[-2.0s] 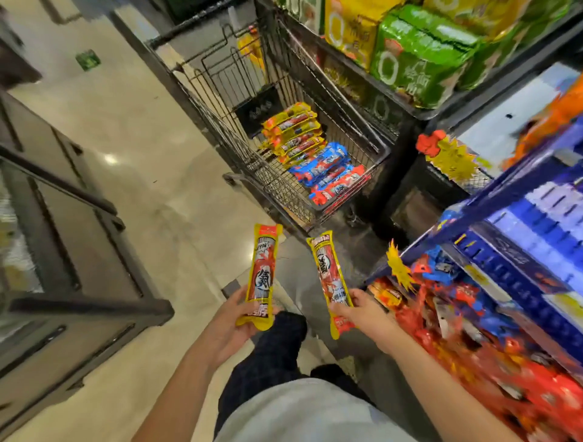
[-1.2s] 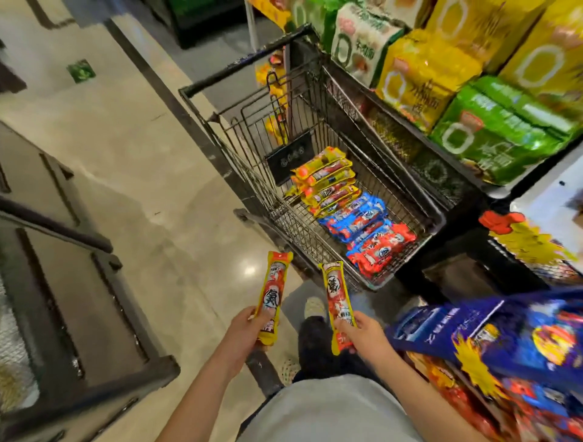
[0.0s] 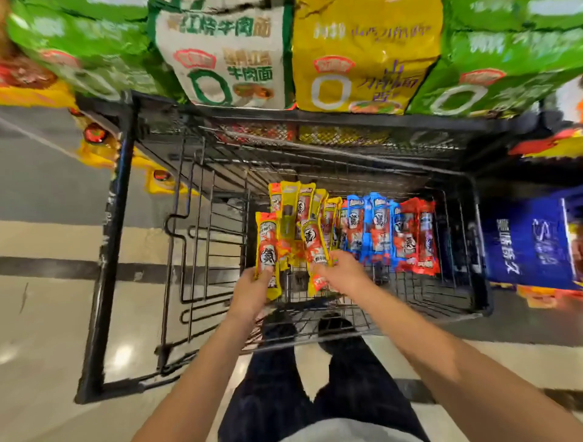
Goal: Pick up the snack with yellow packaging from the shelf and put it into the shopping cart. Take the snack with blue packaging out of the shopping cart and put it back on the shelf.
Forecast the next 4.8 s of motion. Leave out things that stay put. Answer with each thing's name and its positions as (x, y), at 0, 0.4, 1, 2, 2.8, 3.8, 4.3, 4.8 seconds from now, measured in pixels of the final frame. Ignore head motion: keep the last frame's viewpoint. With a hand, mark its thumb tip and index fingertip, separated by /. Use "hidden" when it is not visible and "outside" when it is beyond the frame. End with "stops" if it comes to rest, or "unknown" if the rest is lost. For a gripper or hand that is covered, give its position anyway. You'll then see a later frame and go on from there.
yellow sausage snack pack: (267, 253) (269, 210) (268, 207) hidden hidden hidden hidden hidden
yellow sausage snack pack: (315, 255) (289, 208) (280, 209) (289, 211) (289, 211) hidden hidden hidden
blue sausage snack pack: (353, 228) (353, 228) (353, 228) (353, 226) (366, 242) (562, 408) outside outside
blue sausage snack pack: (379, 228) (379, 228) (379, 228) (383, 227) (388, 239) outside outside outside
left hand: (268, 263)/(266, 265) (273, 225)/(266, 226) (273, 232)/(269, 225) (364, 245)/(368, 246) (378, 252)/(366, 250) (579, 441)/(573, 429) outside outside
right hand: (311, 263)/(329, 250) (288, 227)/(301, 217) (281, 231)/(286, 219) (376, 245)/(380, 245) (381, 256)/(390, 252) outside outside outside

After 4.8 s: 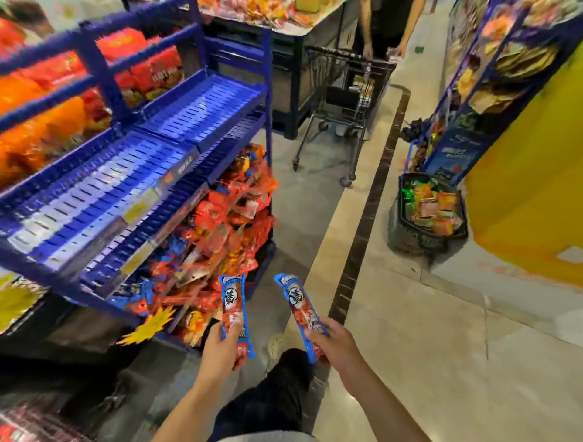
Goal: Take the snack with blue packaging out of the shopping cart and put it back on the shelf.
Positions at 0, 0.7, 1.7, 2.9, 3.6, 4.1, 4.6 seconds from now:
blue sausage snack pack: (234, 317) (261, 137) (222, 66) (221, 63) (227, 54) hidden hidden
blue sausage snack pack: (303, 315) (299, 124) (235, 55) (231, 55) (240, 46) hidden hidden
left hand: (240, 323)/(240, 327) (266, 148)/(265, 148) (224, 72)/(213, 87) (226, 79)/(218, 90) (206, 168)/(209, 162) (310, 386)/(310, 381) outside
right hand: (305, 330)/(309, 324) (310, 144)/(307, 136) (237, 70)/(234, 63) (242, 85)/(238, 75) (217, 131)/(215, 136) (266, 323)/(264, 324) (238, 394)/(241, 380)

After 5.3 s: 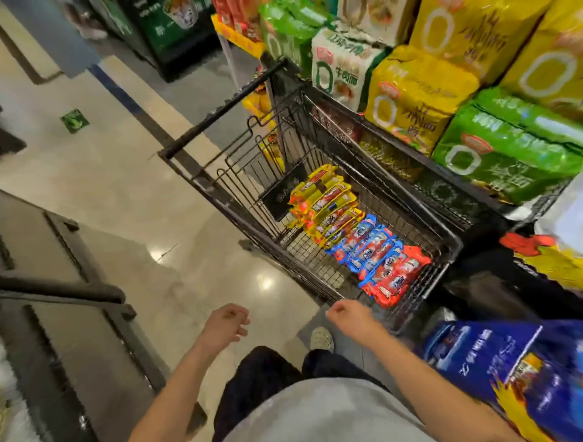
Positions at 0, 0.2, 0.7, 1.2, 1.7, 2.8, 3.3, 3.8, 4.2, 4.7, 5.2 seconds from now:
blue sausage snack pack: (353, 239) (353, 239) (353, 239) (357, 236) (350, 234) outside outside outside hidden hidden hidden
blue sausage snack pack: hidden hidden (374, 232) (374, 245) (362, 246) outside outside outside hidden hidden hidden
left hand: (241, 314)/(247, 315) (266, 260)/(269, 265) (334, 226)/(329, 229) (348, 242)/(341, 244) (350, 235)/(341, 233) outside outside outside unknown
right hand: (328, 312)/(329, 316) (335, 285)/(334, 289) (355, 255)/(354, 264) (361, 246)/(361, 262) (353, 248)/(357, 260) outside outside outside unknown

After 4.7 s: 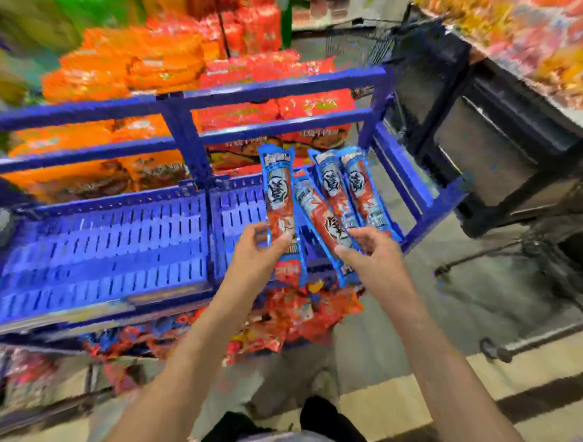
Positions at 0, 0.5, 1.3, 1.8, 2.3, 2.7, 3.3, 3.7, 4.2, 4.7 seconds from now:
blue sausage snack pack: (281, 212) (283, 203) (285, 205) (291, 198) stops
blue sausage snack pack: (325, 224) (308, 203) (317, 198) (323, 194) stops
left hand: (294, 232)/(274, 226) (297, 210)/(272, 209) (300, 217)/(274, 205) (143, 326)/(152, 319) outside outside outside outside outside outside
right hand: (332, 249)/(345, 236) (311, 219)/(327, 204) (325, 223)/(325, 213) (189, 296)/(189, 296) outside outside outside outside outside outside

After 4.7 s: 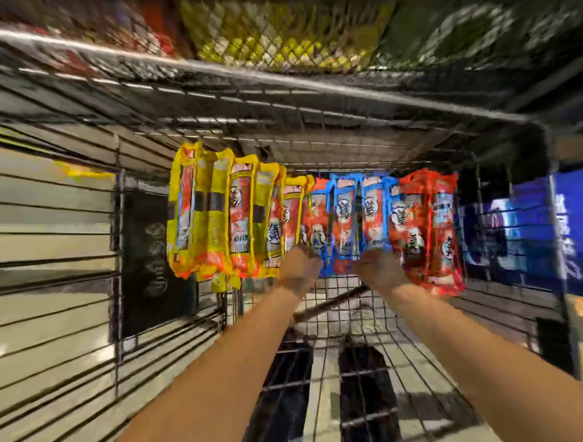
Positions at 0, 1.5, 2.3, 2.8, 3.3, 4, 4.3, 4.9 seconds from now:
blue sausage snack pack: (317, 226) (446, 307) outside outside hidden hidden hidden hidden
blue sausage snack pack: (374, 221) (563, 368) outside outside hidden hidden hidden hidden
left hand: (313, 259)/(316, 262) (485, 388)/(449, 363) unknown
right hand: (345, 264)/(362, 266) outside outside unknown

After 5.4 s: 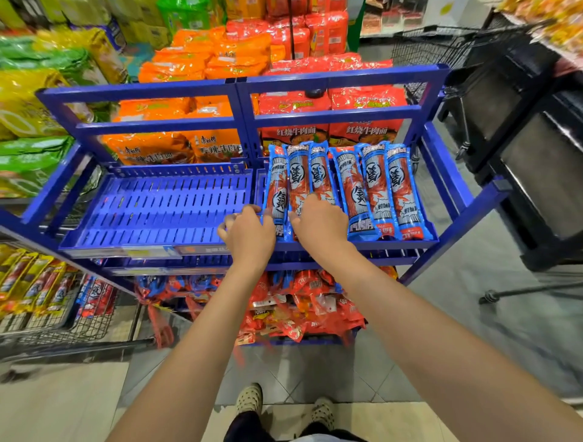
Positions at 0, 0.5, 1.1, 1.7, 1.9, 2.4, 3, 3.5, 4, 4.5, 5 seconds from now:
blue sausage snack pack: (89, 284) (89, 284) (89, 284) (89, 284) (89, 284) (89, 284) (89, 284) (89, 284) (89, 284) (85, 288) (49, 288)
blue sausage snack pack: (92, 286) (92, 286) (92, 286) (92, 286) (92, 286) (92, 286) (92, 286) (92, 286) (92, 286) (89, 287) (64, 293)
left hand: (266, 208)/(258, 213) (272, 209)/(260, 219) (182, 245)/(185, 240) outside outside outside outside outside (64, 293)/(66, 297) (70, 295)/(73, 297) (37, 292)/(34, 294)
right hand: (294, 208)/(313, 202) (293, 211)/(314, 203) (260, 236)/(266, 241) (26, 430)/(52, 417) outside/(49, 437) (36, 365)/(35, 370) outside (13, 298)/(28, 298) (69, 303)/(78, 304) (74, 300)/(78, 306) (48, 296)/(60, 304)

